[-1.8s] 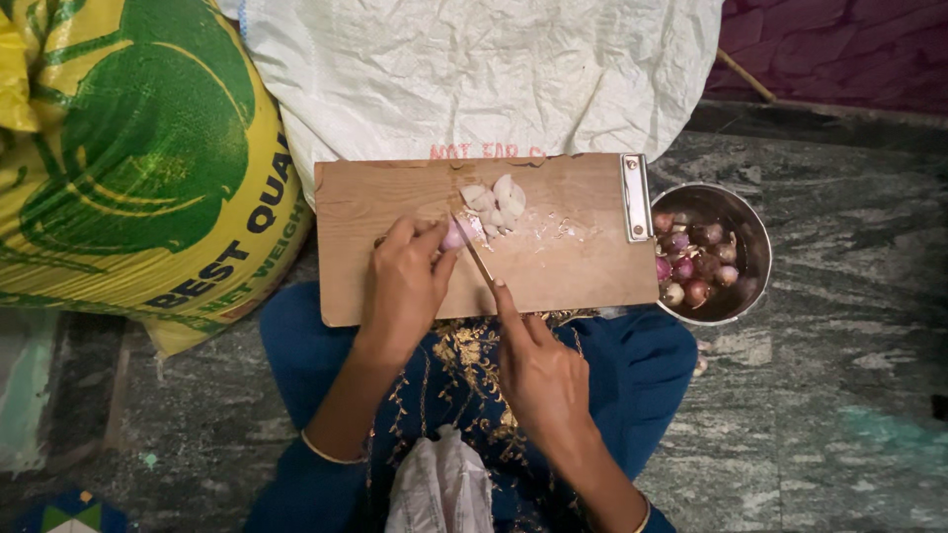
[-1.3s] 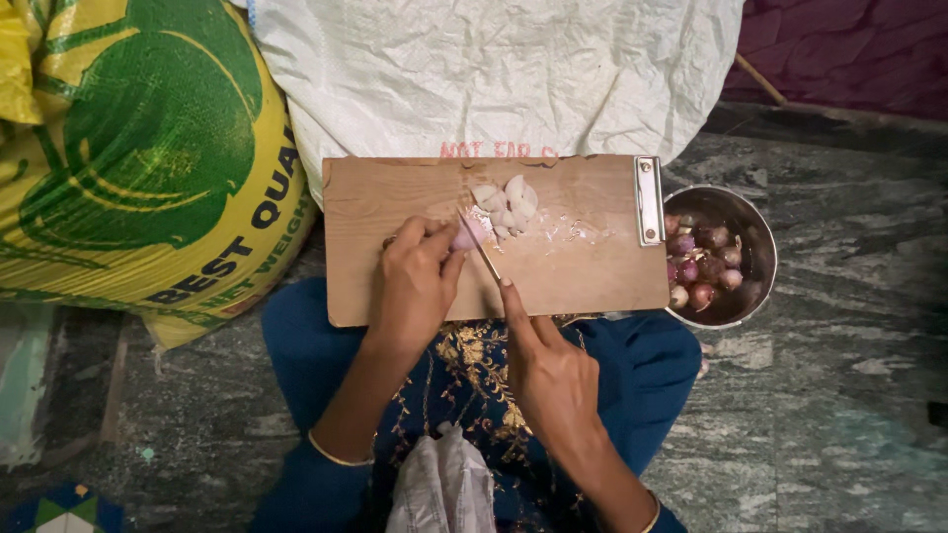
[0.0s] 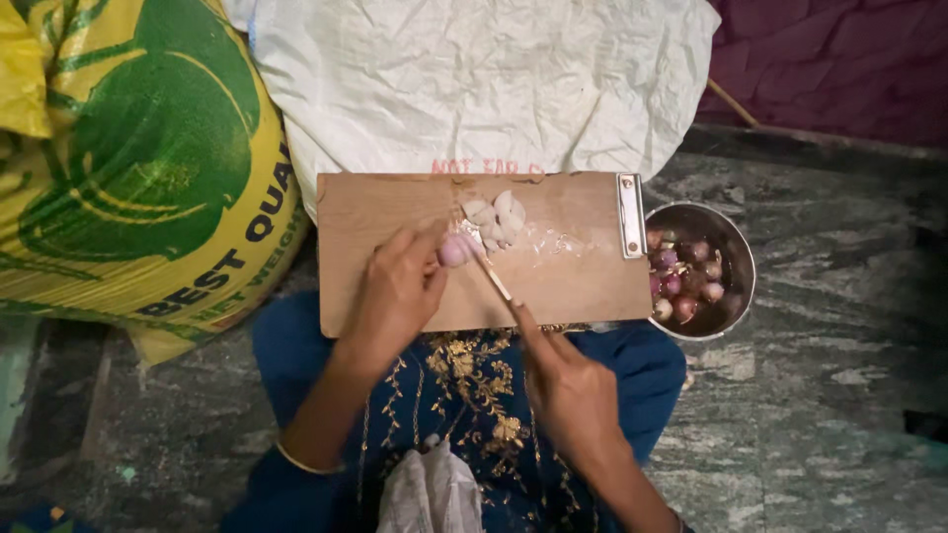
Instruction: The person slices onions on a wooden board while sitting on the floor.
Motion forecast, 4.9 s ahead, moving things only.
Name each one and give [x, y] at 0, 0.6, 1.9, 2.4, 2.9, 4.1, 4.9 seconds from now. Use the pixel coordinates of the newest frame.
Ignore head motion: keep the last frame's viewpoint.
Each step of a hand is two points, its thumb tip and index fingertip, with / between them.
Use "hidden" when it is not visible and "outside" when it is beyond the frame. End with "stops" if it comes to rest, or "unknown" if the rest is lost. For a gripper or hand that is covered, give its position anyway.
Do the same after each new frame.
yellow-handled kitchen knife: [507, 296] [533, 295] [489, 275] [482, 258] [502, 280] [507, 300] [477, 248]
left hand: [443, 263]/[446, 226] [463, 258]/[456, 217] [458, 251]/[456, 231] stops
right hand: [529, 356]/[520, 302] [547, 347]/[547, 298] [507, 331]/[499, 278] [509, 324]/[490, 261] [524, 342]/[514, 285] [531, 353]/[516, 297] [513, 308]/[485, 247]

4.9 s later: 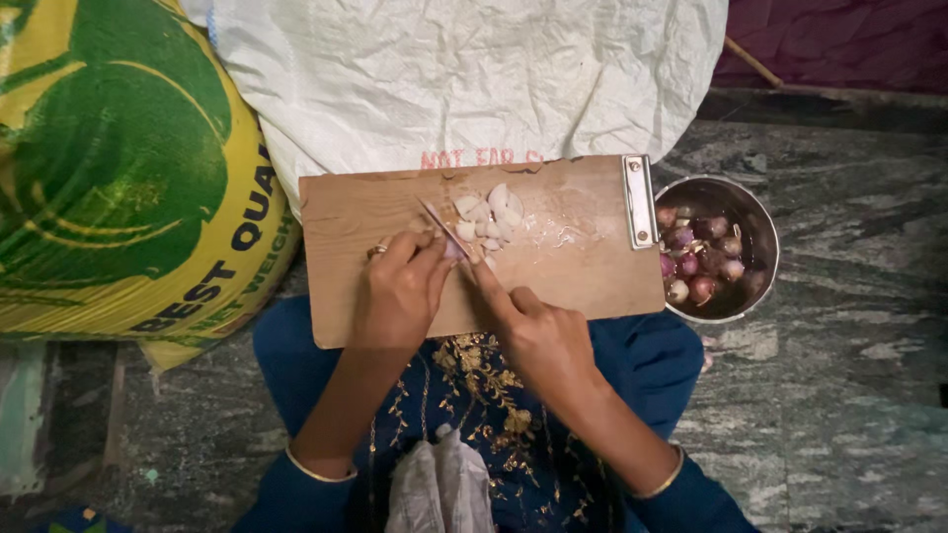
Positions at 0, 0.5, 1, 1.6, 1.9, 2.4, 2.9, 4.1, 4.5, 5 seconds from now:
yellow-handled kitchen knife: [471, 258] [476, 275] [487, 281] [529, 295] [490, 304] [521, 318] [490, 301] [492, 287] [502, 288] [531, 293]
right hand: [513, 318]/[478, 257] [520, 345]/[491, 285] [514, 337]/[496, 281] [540, 309]/[533, 263] [504, 312]/[489, 273] [528, 335]/[516, 291] [509, 352]/[499, 303] [526, 341]/[500, 286] [529, 327]/[514, 280] [541, 308]/[527, 263]

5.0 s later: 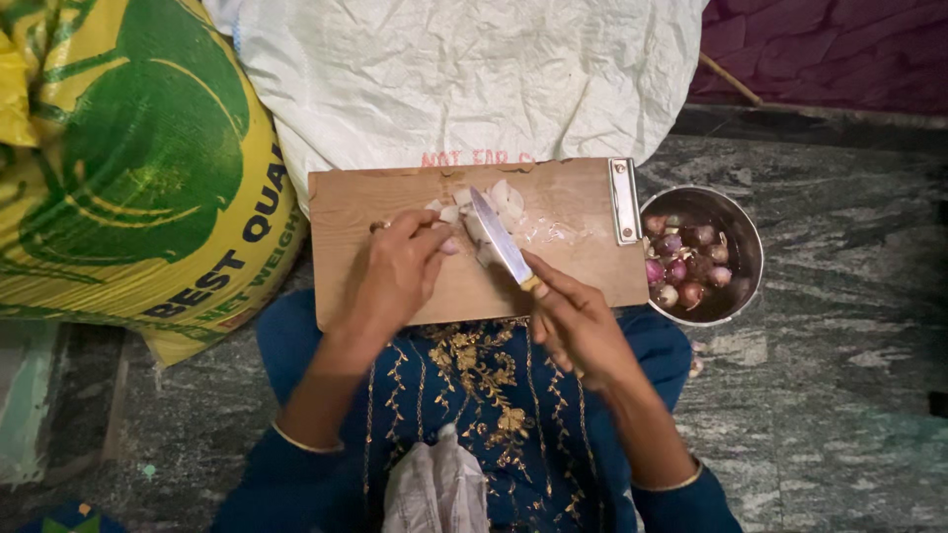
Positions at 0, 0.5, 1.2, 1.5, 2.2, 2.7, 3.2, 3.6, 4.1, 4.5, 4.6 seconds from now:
yellow-handled kitchen knife: [527, 281] [513, 295] [484, 266] [510, 288] [498, 291] [477, 262] [498, 287] [471, 266] [470, 271] [512, 296] [503, 302]
left hand: [443, 250]/[447, 224] [448, 247]/[443, 231] [447, 243]/[441, 231] [445, 242]/[440, 229] [446, 240]/[437, 235] [441, 244]/[437, 238] [440, 241]/[433, 239] [438, 245]/[435, 237] [438, 242]/[434, 238] [434, 241]/[439, 220] [432, 242]/[438, 220]
right hand: [536, 294]/[524, 254] [522, 322]/[517, 273] [502, 310]/[493, 261] [520, 328]/[511, 277] [517, 332]/[506, 283] [500, 314]/[486, 261] [513, 333]/[505, 283] [492, 315]/[479, 258] [500, 325]/[478, 270] [521, 323]/[512, 273] [515, 325]/[507, 275]

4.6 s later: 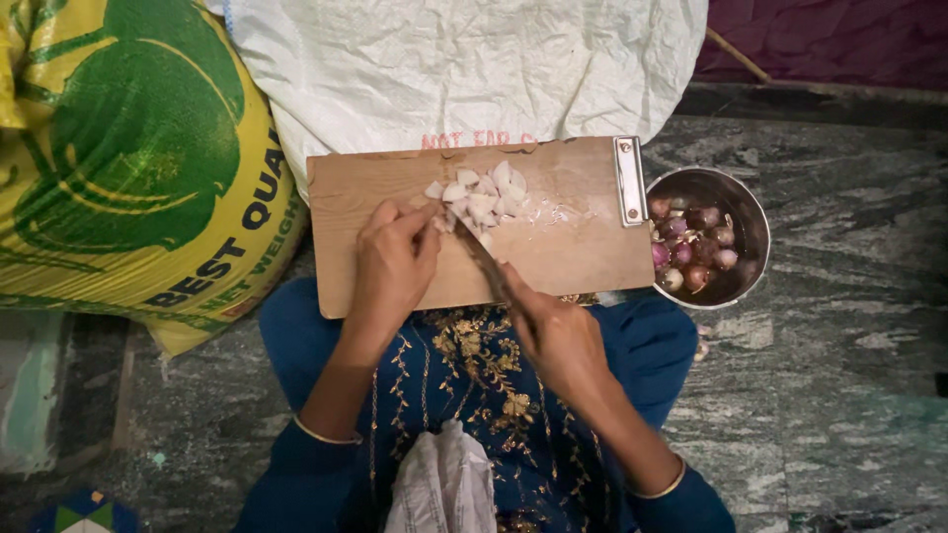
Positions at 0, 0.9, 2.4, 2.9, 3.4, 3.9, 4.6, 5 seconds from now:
yellow-handled kitchen knife: [505, 286] [479, 254] [473, 268] [466, 270] [566, 249] [537, 275] [579, 286] [474, 253]
left hand: [432, 226]/[437, 203] [436, 228]/[435, 220] [430, 227]/[430, 221] [430, 224]/[427, 220] [429, 210]/[424, 188] [465, 203]/[476, 197] [463, 177]/[462, 165] [461, 240]/[472, 242]
right hand: [518, 309]/[508, 259] [498, 303]/[489, 254] [489, 312]/[484, 262] [489, 314]/[473, 259] [571, 271]/[566, 220] [551, 284]/[531, 245] [585, 303]/[576, 261] [508, 295]/[509, 252]

